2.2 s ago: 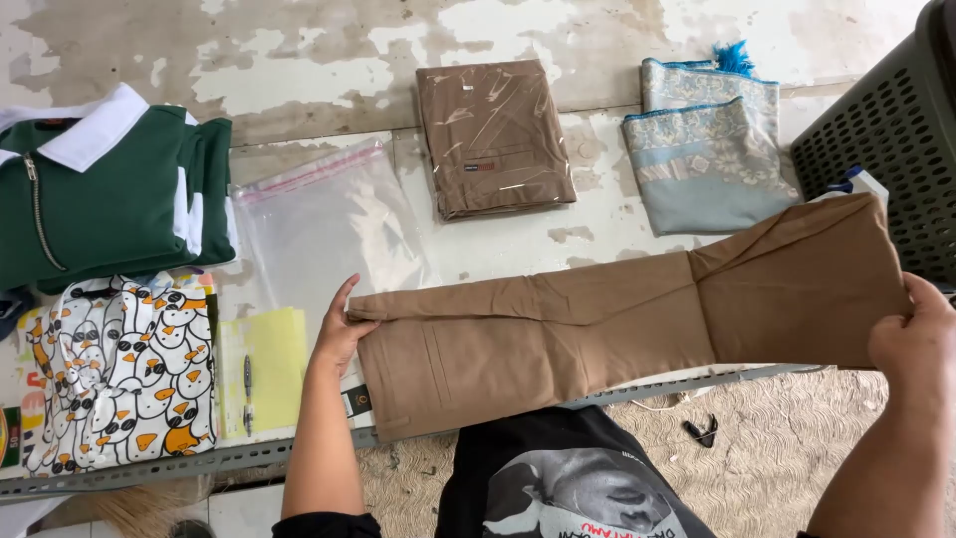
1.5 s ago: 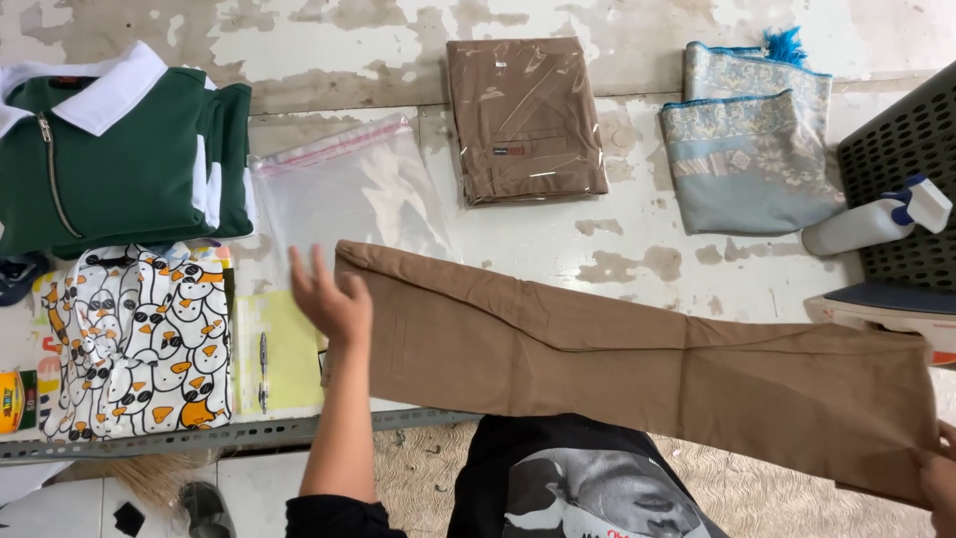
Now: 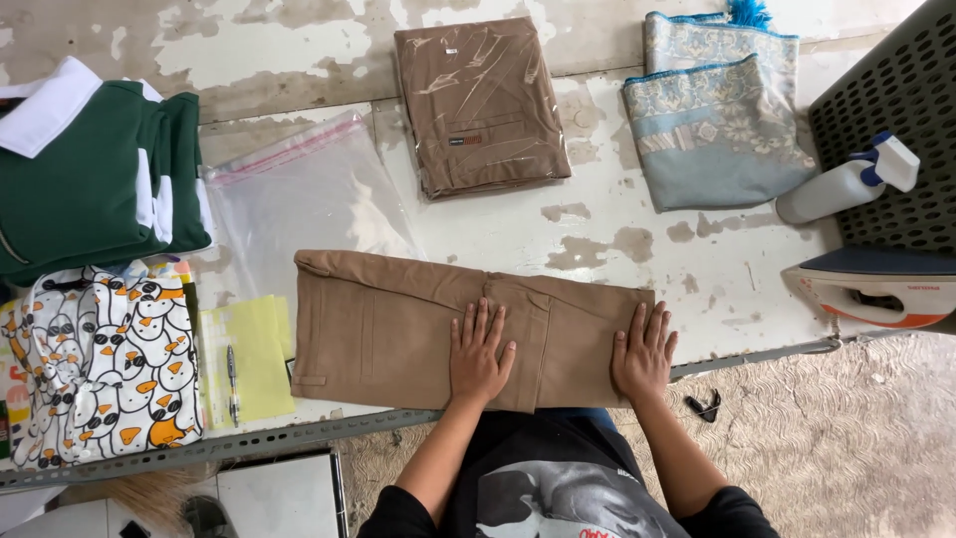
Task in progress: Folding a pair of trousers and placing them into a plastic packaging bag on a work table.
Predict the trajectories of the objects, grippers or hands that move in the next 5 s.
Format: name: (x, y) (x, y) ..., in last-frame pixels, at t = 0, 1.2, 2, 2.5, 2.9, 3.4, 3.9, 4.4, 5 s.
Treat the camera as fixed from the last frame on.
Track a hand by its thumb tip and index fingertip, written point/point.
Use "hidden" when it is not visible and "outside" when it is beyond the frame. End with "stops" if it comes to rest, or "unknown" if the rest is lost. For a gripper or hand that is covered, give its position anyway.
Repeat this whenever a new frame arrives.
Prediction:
brown trousers with hang tag: (475, 336) (476, 328) (475, 302) (484, 308) (481, 298) (483, 303) (539, 320) (543, 309) (551, 310)
left hand: (513, 345)/(502, 309) (418, 310)/(421, 294) (398, 278)/(387, 267) (396, 314)/(397, 310) (386, 307)/(394, 309) (432, 322)/(430, 305) (423, 332)/(416, 300) (494, 323)/(473, 313) (489, 246)/(483, 238)
right hand: (619, 332)/(642, 306) (491, 337)/(494, 299) (506, 303)/(524, 266) (462, 263)/(473, 254) (459, 247)/(474, 235) (448, 395)/(466, 326) (608, 299)/(602, 283) (592, 318)/(610, 298) (591, 265)/(607, 248)

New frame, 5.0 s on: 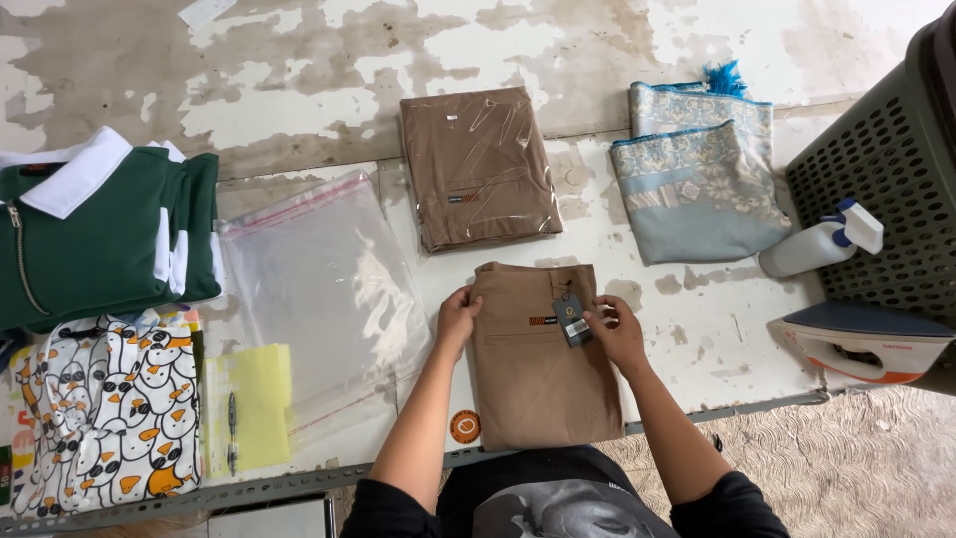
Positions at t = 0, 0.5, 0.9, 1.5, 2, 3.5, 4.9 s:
left hand: (484, 295)/(479, 287) (482, 270)/(485, 265) (477, 264)/(484, 269) (490, 281)/(487, 292) (479, 277)/(472, 288) (500, 295)/(471, 277) (503, 397)/(513, 409)
right hand: (581, 315)/(597, 299) (587, 269)/(582, 271) (598, 267)/(593, 266) (597, 266)/(587, 261) (594, 265)/(591, 262) (567, 314)/(580, 287) (580, 386)/(589, 348)

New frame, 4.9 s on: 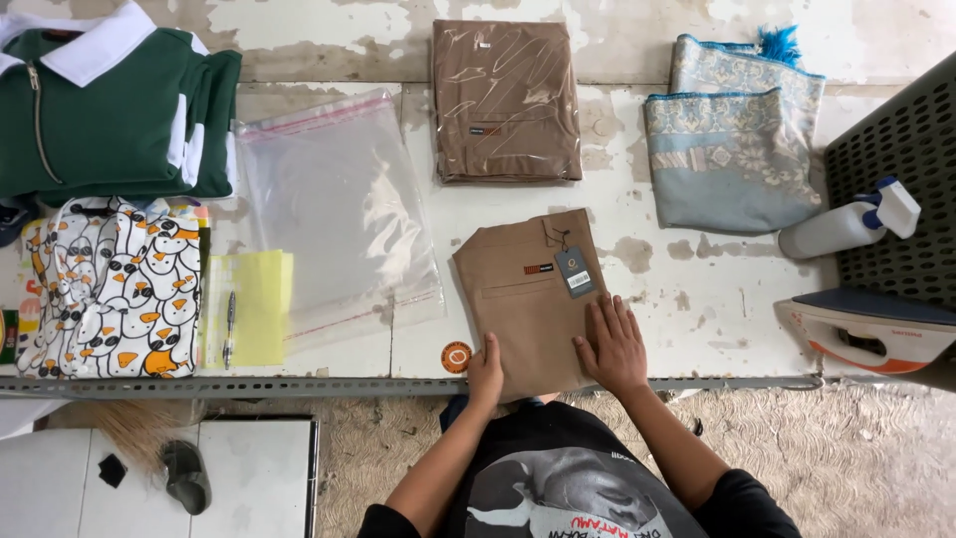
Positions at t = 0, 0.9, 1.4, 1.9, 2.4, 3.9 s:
clear plastic packaging bag: (341, 221) (341, 221) (348, 217) (335, 227) (343, 218) (514, 335)
left hand: (498, 336)/(506, 352) (502, 337)/(504, 364) (353, 337)/(366, 305) (335, 301)/(338, 295) (332, 305)/(334, 298) (462, 376)/(467, 352)
right hand: (575, 337)/(590, 302) (542, 404)/(540, 351) (507, 383)/(507, 352) (343, 345)/(331, 323) (354, 321)/(349, 310) (609, 274)/(588, 277)

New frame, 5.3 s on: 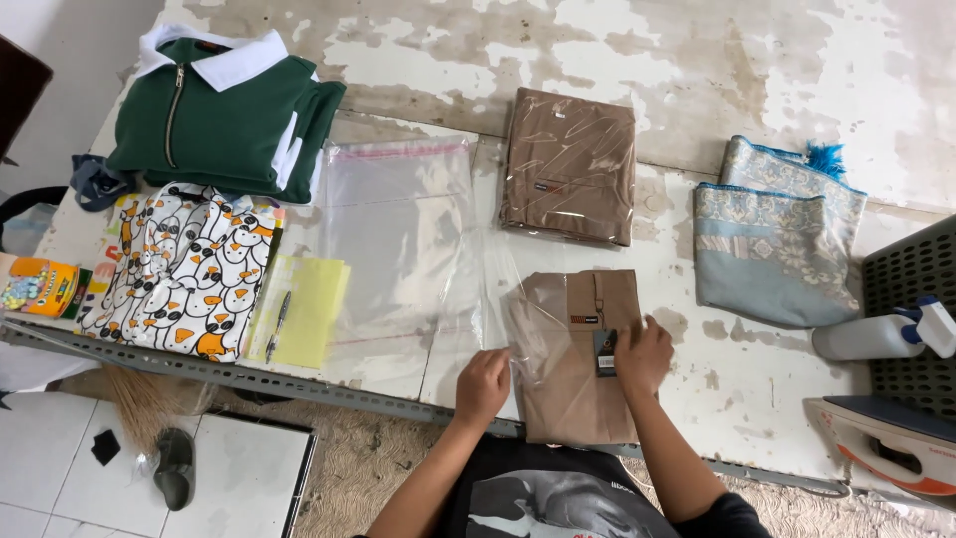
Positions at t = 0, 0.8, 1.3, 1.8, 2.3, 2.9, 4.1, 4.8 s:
brown trousers with hang tag: (577, 356) (612, 387) (677, 412) (680, 413) (677, 419) (677, 422) (673, 415) (681, 412)
clear plastic packaging bag: (515, 306) (533, 288) (539, 305) (530, 315) stops
left hand: (504, 360)/(510, 352) (531, 308)/(539, 299) (572, 380)/(580, 359) (615, 395)/(598, 374) (596, 396)/(577, 382) (601, 397)/(588, 387) (606, 372)/(601, 382) (630, 357)/(621, 352)
right hand: (623, 328)/(644, 321) (659, 383)/(682, 369) (715, 392)/(722, 361) (713, 391)/(721, 360) (701, 387)/(718, 354) (656, 353)/(646, 348) (649, 344)/(650, 327) (670, 332)/(677, 295)

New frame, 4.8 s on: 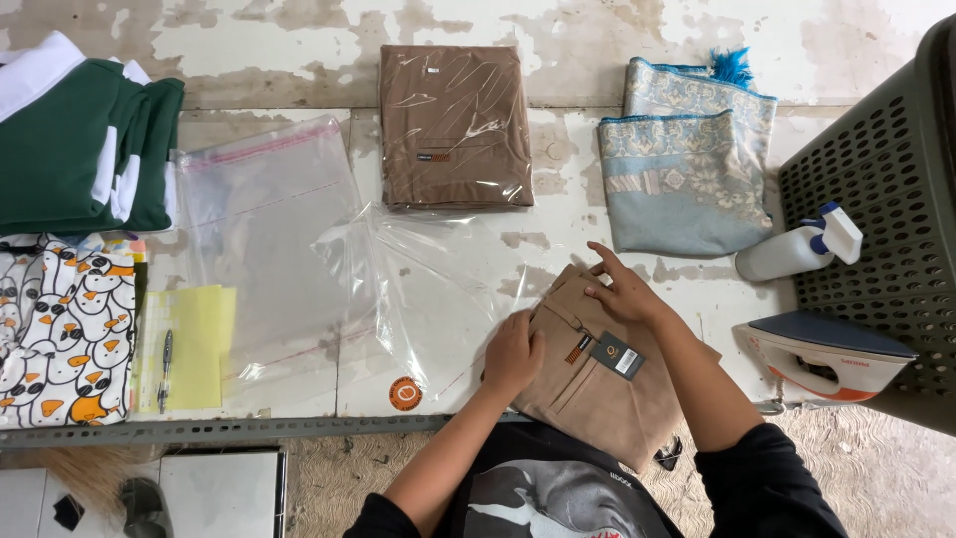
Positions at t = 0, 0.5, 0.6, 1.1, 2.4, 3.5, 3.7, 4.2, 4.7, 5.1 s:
brown trousers with hang tag: (605, 371) (608, 371) (607, 371) (609, 362) (603, 359) (601, 356) (601, 357) (605, 357) (598, 353) (597, 357)
left hand: (541, 326)/(536, 321) (591, 286)/(588, 285) (587, 283)/(584, 285) (577, 275)/(572, 281) (580, 264)/(571, 269) (579, 341)/(575, 302) (582, 340)/(576, 300) (550, 388)/(540, 342) (487, 375)/(481, 359) (515, 372)/(490, 355)
right hand: (586, 288)/(589, 247) (630, 291)/(627, 299) (637, 324)/(646, 322) (663, 336)/(675, 341) (691, 339)/(699, 325) (874, 370)/(901, 364) (869, 371)/(905, 371) (653, 405)/(678, 409) (630, 417)/(685, 411) (563, 427)/(574, 384)

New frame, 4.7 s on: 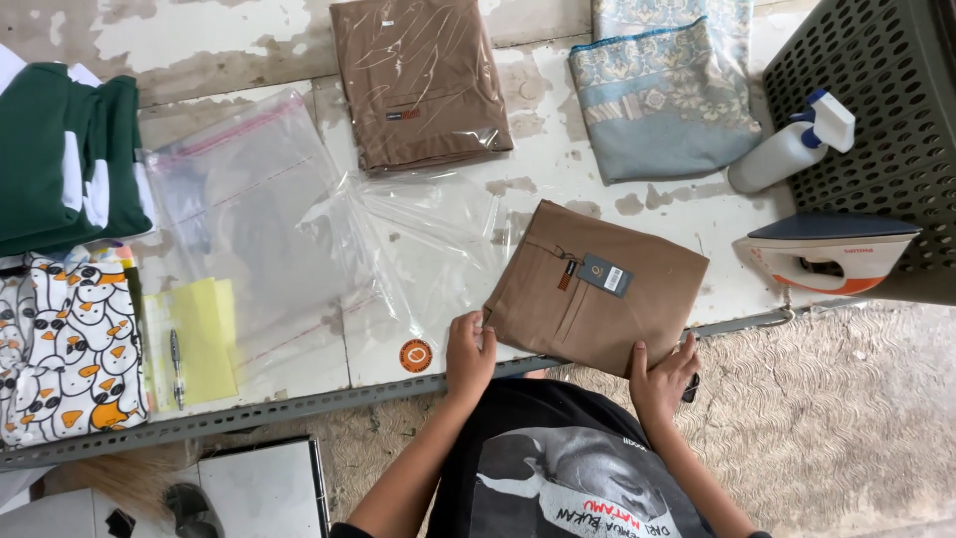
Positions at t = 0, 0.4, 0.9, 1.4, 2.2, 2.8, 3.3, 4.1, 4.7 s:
left hand: (488, 327)/(481, 313) (515, 319)/(489, 308) (503, 313)/(488, 302) (498, 341)/(490, 306) (498, 290)/(521, 284) (515, 311)/(510, 282) (530, 336)/(549, 314) (533, 349)/(552, 325) (469, 269)/(533, 257)
right hand: (636, 347)/(690, 333) (572, 368)/(576, 323) (573, 371)/(586, 320) (603, 362)/(596, 343) (563, 310)/(538, 289) (548, 310)/(559, 311) (574, 300)/(576, 295) (593, 311)/(591, 318) (543, 296)/(538, 270)

